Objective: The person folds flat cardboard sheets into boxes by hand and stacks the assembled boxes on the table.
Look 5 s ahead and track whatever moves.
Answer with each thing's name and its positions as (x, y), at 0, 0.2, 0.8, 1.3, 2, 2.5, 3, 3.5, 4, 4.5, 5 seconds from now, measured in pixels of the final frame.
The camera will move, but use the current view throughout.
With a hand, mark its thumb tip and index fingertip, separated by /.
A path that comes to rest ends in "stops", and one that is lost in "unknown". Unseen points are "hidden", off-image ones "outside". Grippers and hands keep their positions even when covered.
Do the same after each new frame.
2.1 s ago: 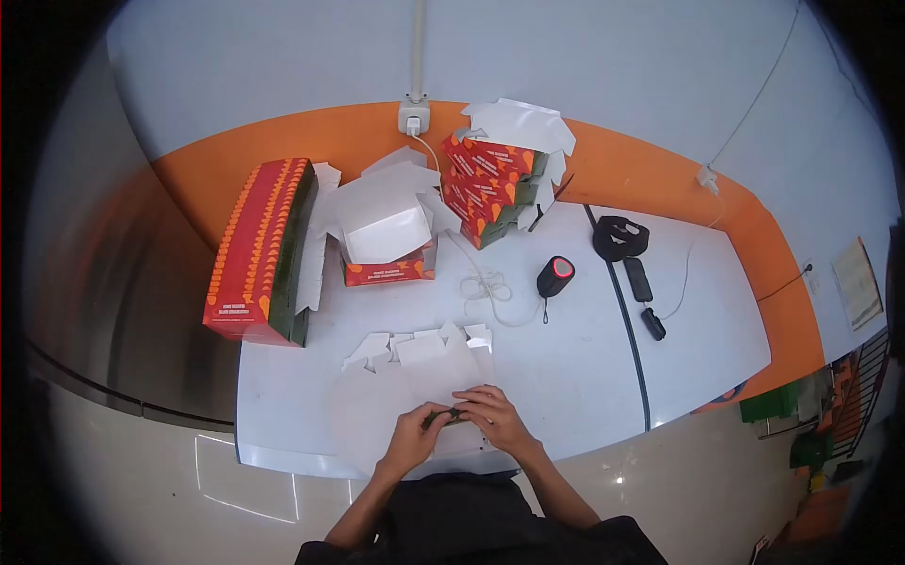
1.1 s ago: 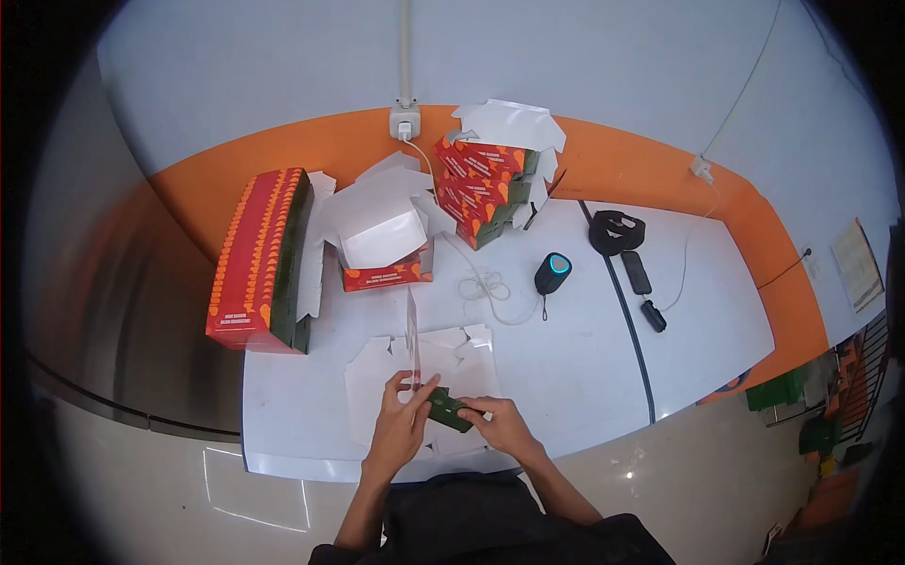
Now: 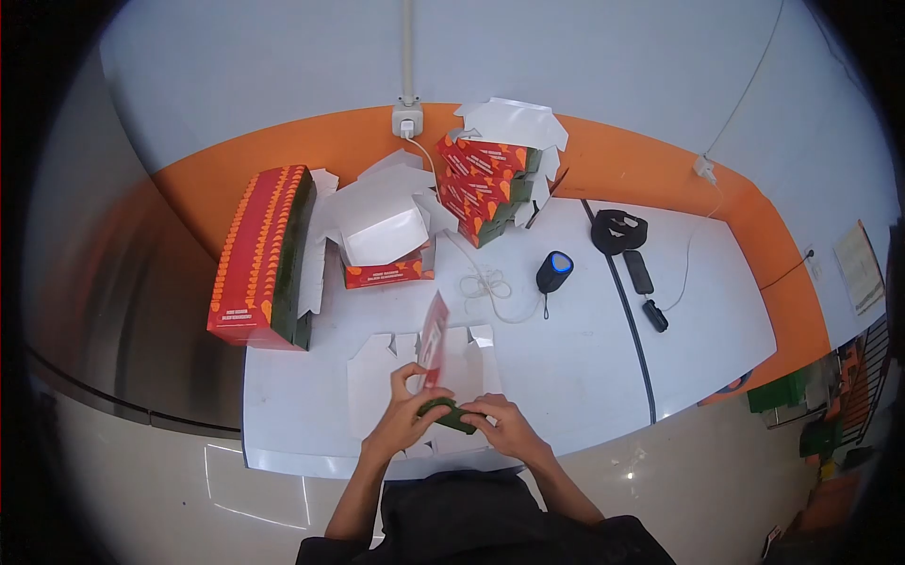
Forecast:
red and green cardboard box: (445, 360) (447, 360) (460, 353) (478, 367) (469, 377) (457, 372) (460, 368) (456, 368) (448, 392) (447, 371) (448, 356)
left hand: (446, 411)/(449, 397) (457, 415)/(462, 404) (451, 416)/(466, 408) (489, 433)/(433, 380) (453, 424)/(442, 395) (409, 415)/(387, 380) (430, 408)/(427, 401) (444, 417)/(441, 410) (432, 421)/(428, 420) (440, 428)/(437, 425) (448, 415)/(432, 386)
right hand: (465, 419)/(462, 410) (470, 415)/(468, 407) (464, 419)/(464, 408) (517, 380)/(523, 375) (437, 429)/(454, 365) (469, 426)/(463, 420) (462, 416)/(457, 409) (460, 414)/(455, 395) (464, 415)/(457, 397) (460, 412)/(451, 399) (458, 420)/(465, 379)

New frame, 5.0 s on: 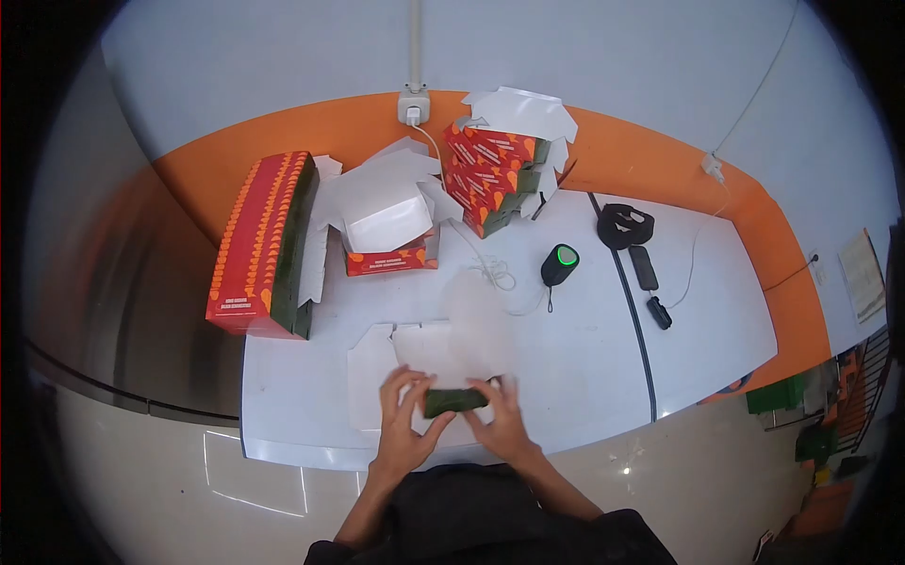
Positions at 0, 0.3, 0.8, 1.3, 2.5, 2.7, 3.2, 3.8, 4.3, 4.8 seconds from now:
red and green cardboard box: (452, 350) (576, 160) (505, 111) (505, 111) (508, 81) (496, 92) (504, 102) stops
red and green cardboard box: (369, 371) (369, 371) (429, 372) (434, 378) (421, 360) (417, 362) (406, 359) (390, 384) (396, 379) (425, 376)
left hand: (451, 410)/(435, 381) (420, 437)/(408, 401) (453, 445)/(455, 434) (454, 440)/(455, 435) (442, 431)/(443, 426) (441, 428)/(441, 423) (396, 392)/(396, 386) (431, 416)/(430, 408) (382, 420)/(382, 408) (408, 404)/(404, 392)
right hand: (460, 414)/(469, 373) (565, 230)/(614, 189) (530, 240)/(523, 215) (496, 273)/(531, 243) (535, 90)/(548, 80) (501, 117)/(512, 98) (483, 429)/(470, 379) (448, 412)/(437, 394) (450, 409)/(444, 395) (443, 422)/(439, 415)

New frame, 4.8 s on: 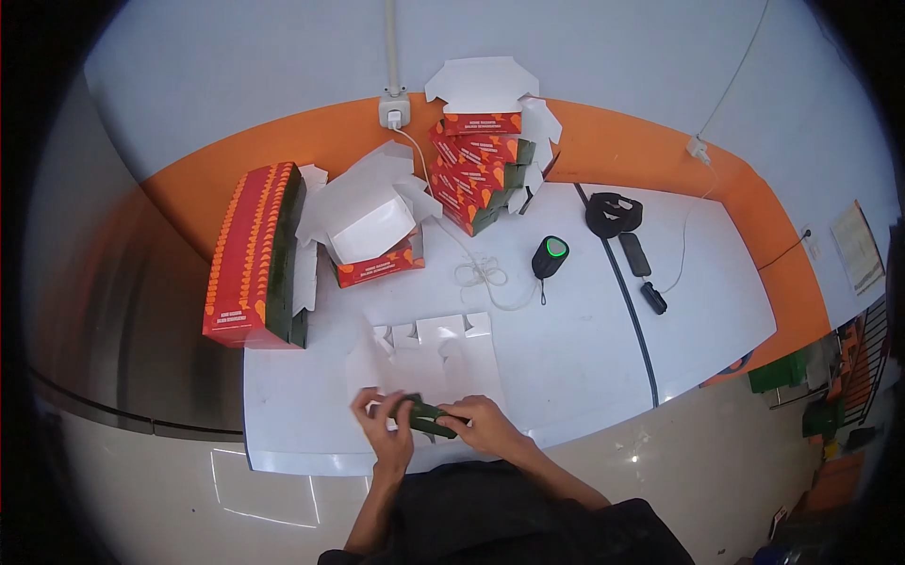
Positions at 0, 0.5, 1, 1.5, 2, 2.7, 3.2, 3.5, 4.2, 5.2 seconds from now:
red and green cardboard box: (417, 374) (428, 366) (450, 392) (443, 369) (464, 371) (460, 375) (483, 389) (484, 395) (487, 400) (450, 380)
left hand: (406, 404)/(401, 393) (438, 437)/(415, 402) (440, 417)/(404, 388) (430, 423)/(424, 411) (420, 420)/(414, 386) (441, 424)/(433, 414) (444, 434)/(446, 423) (441, 425)/(440, 415) (448, 423)/(447, 417) (434, 418)/(436, 415)
right hand: (442, 420)/(438, 414) (444, 424)/(443, 417) (455, 422)/(442, 391) (436, 445)/(419, 411) (469, 419)/(458, 411) (460, 426)/(443, 404) (463, 431)/(434, 387) (474, 439)/(427, 401) (492, 425)/(483, 398) (453, 409)/(449, 398)

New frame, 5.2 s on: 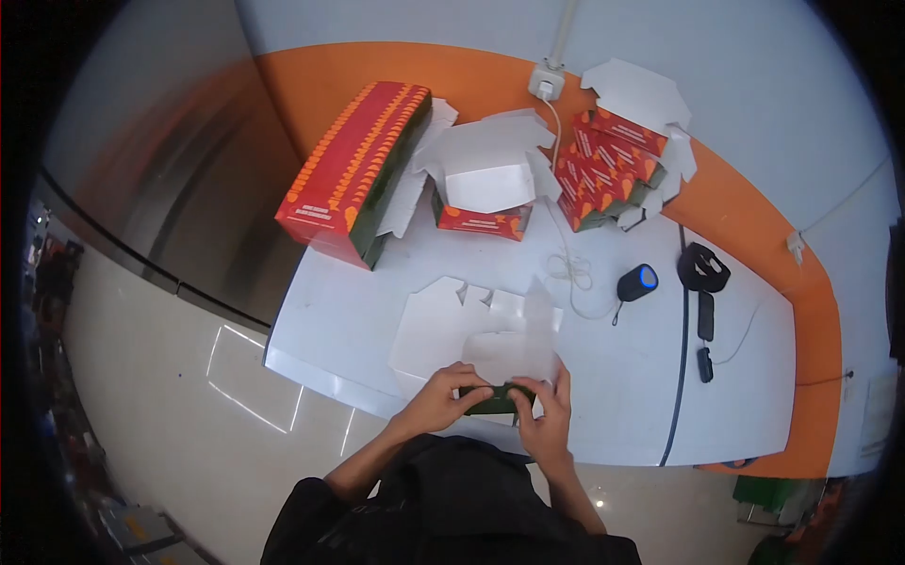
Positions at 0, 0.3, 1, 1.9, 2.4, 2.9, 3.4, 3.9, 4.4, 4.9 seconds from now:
red and green cardboard box: (512, 360) (509, 348) (502, 370) (678, 94) (681, 127) (681, 127) (681, 127) (681, 127) (681, 127) hidden
red and green cardboard box: (438, 336) (438, 336) (438, 336) (438, 336) (499, 331) (554, 329) (585, 356) (620, 392) (638, 407) (570, 367)
left hand: (490, 393)/(491, 390) (496, 395)/(494, 392) (492, 382)/(493, 381) (427, 391)/(404, 350) (411, 377)/(386, 339) (381, 339)/(386, 324) (491, 419)/(506, 393) (500, 405)/(504, 405) (493, 413)/(503, 401) (457, 371)/(460, 351)
right hand: (512, 392)/(514, 380) (516, 388)/(516, 380) (496, 413)/(506, 368) (722, 137)/(753, 137) (610, 350)/(625, 327) (528, 412)/(530, 394) (555, 388)/(562, 379) (530, 412)/(535, 402) (520, 415)/(517, 405) (512, 399)/(514, 386)

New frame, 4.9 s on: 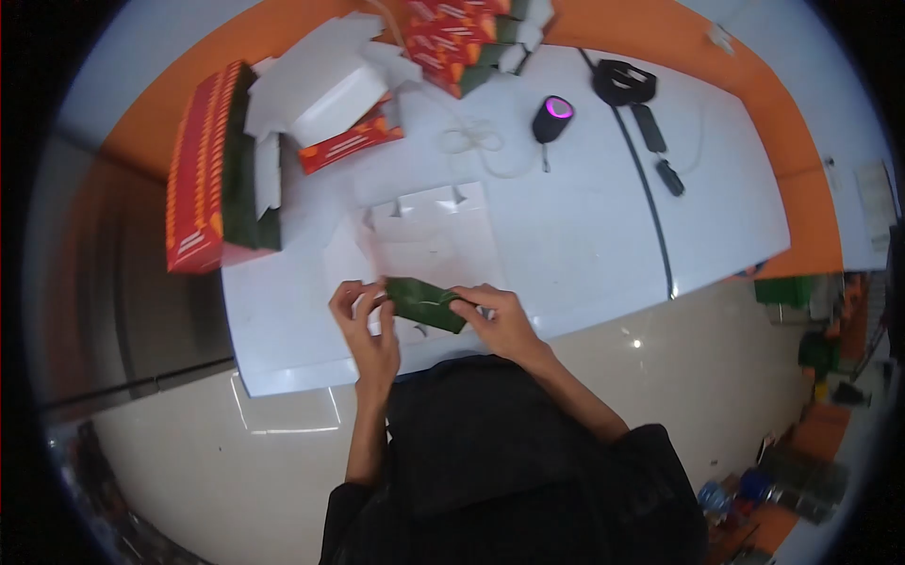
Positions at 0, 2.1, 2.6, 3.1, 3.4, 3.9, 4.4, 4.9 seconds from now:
red and green cardboard box: (403, 268) hidden hidden (366, 273) (364, 266) (325, 258) (266, 320) (310, 339)

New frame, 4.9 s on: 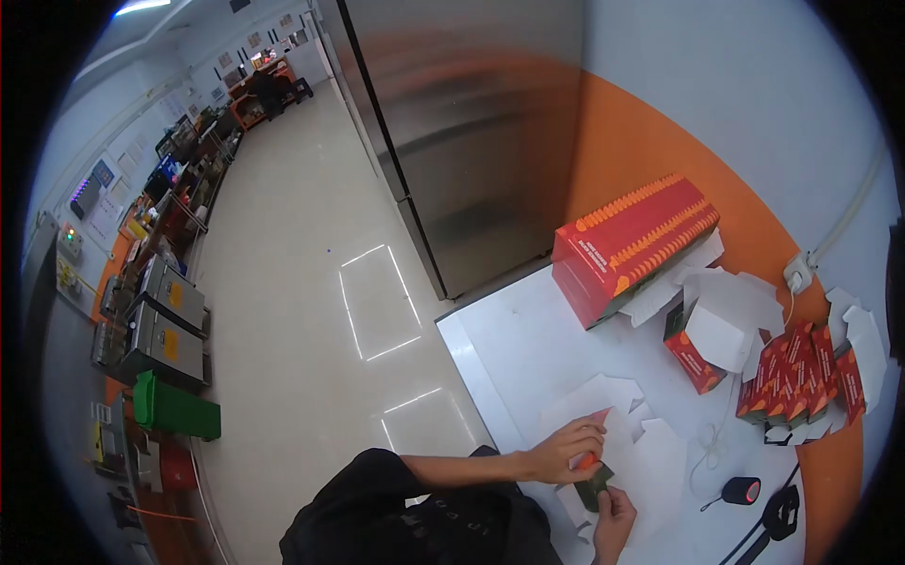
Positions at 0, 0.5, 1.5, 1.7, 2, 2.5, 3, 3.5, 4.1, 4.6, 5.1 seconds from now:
red and green cardboard box: (629, 466) (635, 490) (648, 475) (632, 485) (645, 486) (713, 431) (814, 284) hidden hidden hidden hidden
red and green cardboard box: (591, 400) (591, 400) (591, 400) (591, 400) (591, 400) (591, 400) (591, 400) (591, 400) (602, 453) (591, 448) (695, 443)
left hand: (597, 473)/(599, 462) (600, 460)/(596, 449) (594, 464)/(590, 462) (595, 477)/(590, 472) (604, 491)/(606, 487) (680, 455)/(684, 451) (803, 377)/(812, 346) (561, 504)/(589, 496) (612, 488)/(608, 490) (623, 510)/(629, 507) (588, 510)/(614, 503)
right hand: (603, 495)/(603, 487) (606, 497)/(602, 489) (634, 529)/(647, 516) (622, 509)/(637, 496) (630, 503)/(642, 494) (660, 517)/(693, 504) (619, 517)/(655, 512) (588, 523)/(630, 516) (625, 535)/(639, 533) (625, 521)/(641, 510) (651, 523)/(653, 513)

